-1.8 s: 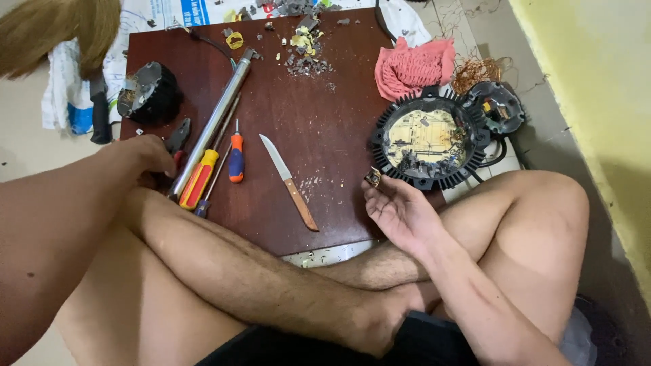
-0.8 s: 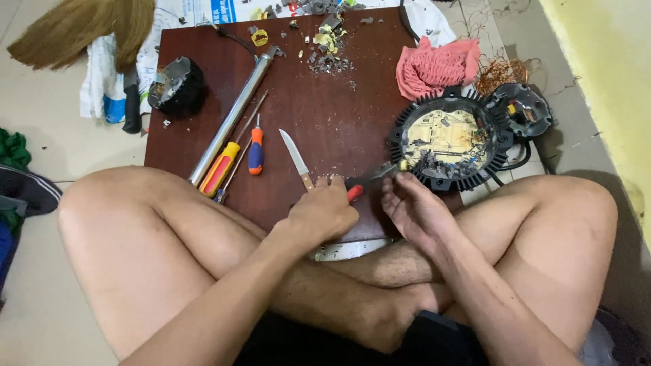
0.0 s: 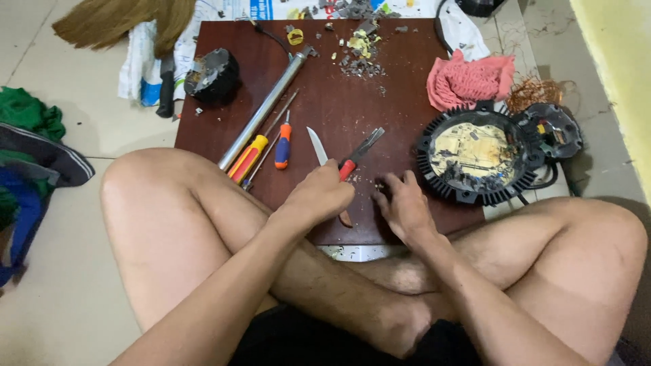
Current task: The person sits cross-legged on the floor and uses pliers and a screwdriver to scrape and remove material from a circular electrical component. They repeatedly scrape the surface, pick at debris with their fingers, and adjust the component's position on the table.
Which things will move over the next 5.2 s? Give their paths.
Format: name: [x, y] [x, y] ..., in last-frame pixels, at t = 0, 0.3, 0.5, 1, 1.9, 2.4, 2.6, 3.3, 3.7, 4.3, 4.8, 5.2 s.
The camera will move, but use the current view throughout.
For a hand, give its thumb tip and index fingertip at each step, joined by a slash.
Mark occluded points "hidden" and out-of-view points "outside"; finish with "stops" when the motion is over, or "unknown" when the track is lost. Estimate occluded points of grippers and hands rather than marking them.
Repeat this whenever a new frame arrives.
red and black pliers: [351, 163] [359, 174] [371, 187] [366, 195] [363, 199] [360, 200] [360, 203] [362, 207] [360, 211] [366, 207] stops
small metal coil component: [381, 186] [396, 169] [405, 189] [406, 191] [398, 201] [392, 201] stops
left hand: [339, 198]/[336, 176] [342, 206]/[340, 182] [352, 212]/[354, 193] [341, 216]/[344, 195] [345, 219]/[348, 183] [346, 219]/[345, 190] [347, 220]/[345, 197] [350, 225]/[346, 200] [348, 228]/[344, 210] [356, 228]/[351, 199] [355, 225]/[351, 207] [355, 228]/[352, 201]
right hand: [378, 196]/[380, 183] [405, 169]/[399, 167] [415, 190]/[405, 187] [414, 188]/[410, 182] [402, 199]/[409, 190] [398, 200]/[408, 190] [396, 198]/[406, 188] [396, 204]/[402, 194] [395, 200]/[398, 195] [391, 196]/[391, 206] [392, 195]/[389, 207] [394, 192]/[392, 205]

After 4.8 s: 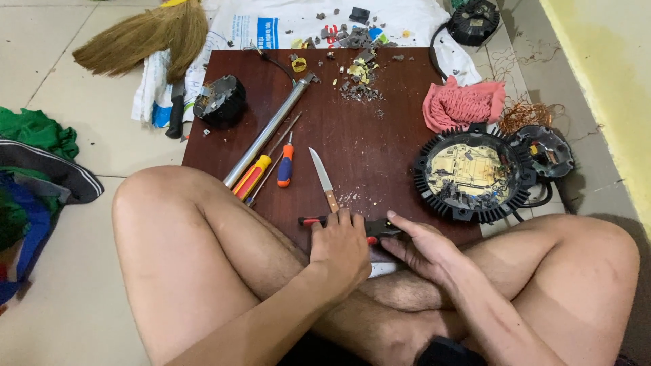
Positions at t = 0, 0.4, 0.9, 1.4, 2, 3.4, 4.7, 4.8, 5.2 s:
red and black pliers: [365, 229] [366, 227] [367, 227] [368, 226] [368, 227] [373, 230] [374, 188] [380, 189] [399, 191]
small metal coil component: [390, 225] [389, 223] [391, 223] hidden hidden hidden [375, 154] [383, 154] [407, 159]
left hand: [355, 243]/[351, 226] [355, 246]/[352, 219] [358, 245]/[353, 223] [358, 245]/[355, 228] [358, 243]/[355, 223] [365, 240]/[359, 225] [390, 214]/[377, 201] [395, 215]/[380, 200] [395, 214]/[392, 204]
right hand: [391, 214]/[389, 225] [393, 211]/[391, 223] [391, 211]/[394, 223] [389, 209]/[397, 222] [389, 212]/[395, 224] [393, 210]/[404, 224] [373, 266]/[374, 221] [370, 269]/[374, 221] [366, 255]/[373, 233]

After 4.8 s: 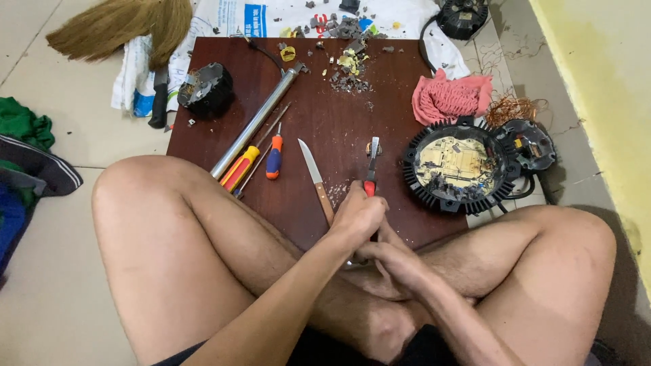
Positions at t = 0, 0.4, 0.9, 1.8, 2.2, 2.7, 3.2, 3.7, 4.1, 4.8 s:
red and black pliers: [370, 183] [390, 184] [375, 185] [355, 184] [331, 193] stops
small metal coil component: [373, 148] [398, 153] [380, 155] [410, 193] [407, 197] [403, 209] [392, 209] hidden hidden [300, 172]
round black finned housing with circuit board: [458, 167] [458, 167] [458, 167] [458, 167] [458, 167] [458, 167] [458, 167] [458, 167] [451, 166] [433, 172]
long screwdriver with dark blue handle: [244, 186] [244, 186] [244, 186] [244, 186] [244, 186] [244, 186] [244, 186] [244, 186] [244, 186] [303, 193]
short orange and blue screwdriver: [275, 157] [275, 157] [275, 157] [275, 157] [275, 157] [275, 157] [275, 157] [275, 157] [269, 155] [296, 157]
left hand: [385, 208]/[370, 194] [385, 207]/[382, 198] [372, 205]/[363, 194] [340, 203]/[339, 191] [363, 194]/[358, 183] [394, 206]/[398, 201] [380, 204]/[387, 200] [292, 170]/[302, 170] [305, 177]/[294, 163] [257, 184]/[252, 190]
right hand: [359, 263]/[364, 215] [356, 248]/[363, 226] [344, 261]/[341, 234] [421, 191]/[415, 193] [416, 187]/[413, 202] [408, 194]/[405, 205] [396, 199]/[398, 207] [507, 171]/[531, 169] [489, 182]/[517, 175] [465, 172]/[483, 165]

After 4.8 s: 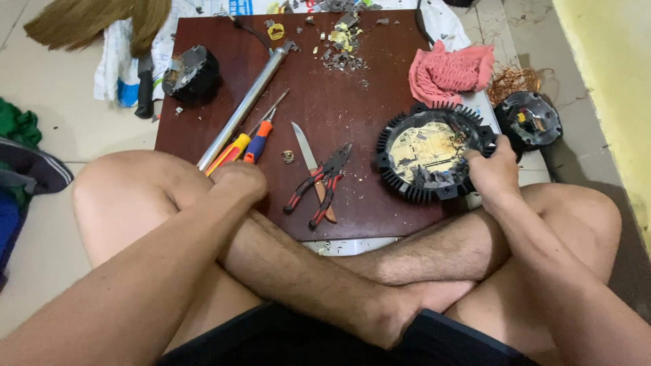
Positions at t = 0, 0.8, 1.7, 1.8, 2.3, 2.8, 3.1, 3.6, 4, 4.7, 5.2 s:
long screwdriver with dark blue handle: [294, 182] [390, 190] [401, 199] [403, 200] [408, 205] [407, 209] [405, 211] [414, 220] [415, 217] [375, 193] [361, 201]
left hand: [251, 171]/[247, 177] [377, 189]/[382, 185] [413, 206]/[398, 211] [402, 226]/[401, 227] [399, 221]/[398, 223] [399, 228]/[403, 230] [394, 212]/[403, 215] [407, 241]/[406, 236] [406, 235]/[410, 224] [367, 209]/[379, 198] [355, 213]/[369, 202]
right hand: [468, 150]/[487, 142] [472, 151]/[483, 128] [465, 149]/[479, 133] [468, 147]/[480, 132] [472, 149]/[489, 136] [470, 149]/[487, 136] [464, 151]/[484, 136] [471, 154]/[486, 131] [479, 152]/[492, 144] [440, 176]/[433, 170] [439, 154]/[436, 151]

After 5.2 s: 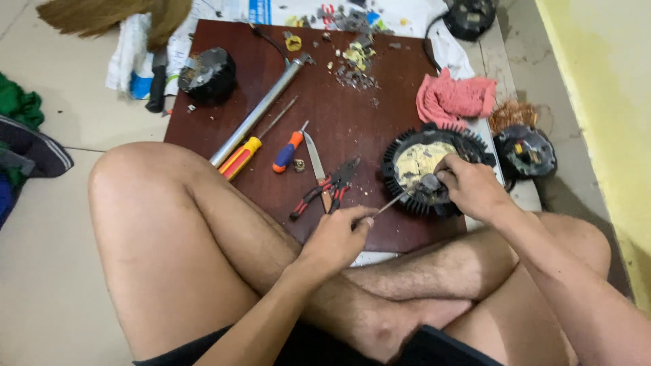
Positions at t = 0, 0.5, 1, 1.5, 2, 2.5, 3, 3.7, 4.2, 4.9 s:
long screwdriver with dark blue handle: [376, 213] [388, 213] [428, 212] [435, 192] [444, 206] [416, 217] [417, 227] [426, 217] [407, 204] [382, 212]
left hand: [366, 225]/[379, 216] [376, 224]/[380, 219] [408, 242]/[408, 218] [416, 214]/[419, 204] [421, 211]/[429, 215] [395, 238]/[394, 235] [402, 248]/[402, 228] [410, 238]/[408, 224] [368, 208]/[378, 205] [365, 215]/[368, 209]
right hand: [443, 176]/[440, 173] [475, 146]/[498, 129] [478, 179]/[495, 163] [471, 183]/[487, 172] [469, 187]/[481, 173] [471, 182]/[486, 170] [477, 185]/[489, 174] [478, 183]/[495, 173] [475, 183]/[484, 164] [472, 179]/[480, 166]

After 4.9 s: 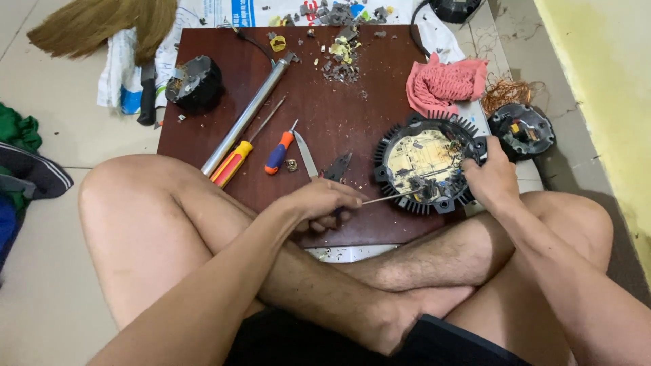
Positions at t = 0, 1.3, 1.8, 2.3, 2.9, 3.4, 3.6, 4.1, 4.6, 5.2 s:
red and black pliers: [331, 175] [331, 177] [397, 183] [409, 195] [405, 226] [414, 216] [412, 213] [389, 181] [399, 193] [392, 191]
round black finned housing with circuit board: [427, 163] [434, 153] [436, 151] [429, 152] [418, 154] [413, 161] [410, 159] [422, 155] stops
long screwdriver with dark blue handle: [364, 202] [381, 229] stops
left hand: [358, 206]/[362, 200] [313, 193]/[306, 176] [362, 198]/[353, 191] [381, 212]/[368, 217] [410, 213]/[411, 222] [393, 202]/[403, 203] [387, 200]/[399, 203] [349, 197]/[349, 192] [364, 206]/[360, 211] [374, 212]/[357, 215]
right hand: [470, 160]/[478, 145] [472, 160]/[490, 160] [471, 159]/[490, 154] [460, 160]/[483, 154] [455, 159]/[472, 156] [454, 158]/[467, 155] [451, 158]/[467, 154] [458, 160]/[475, 158] [458, 157]/[475, 155] [450, 155]/[480, 141]

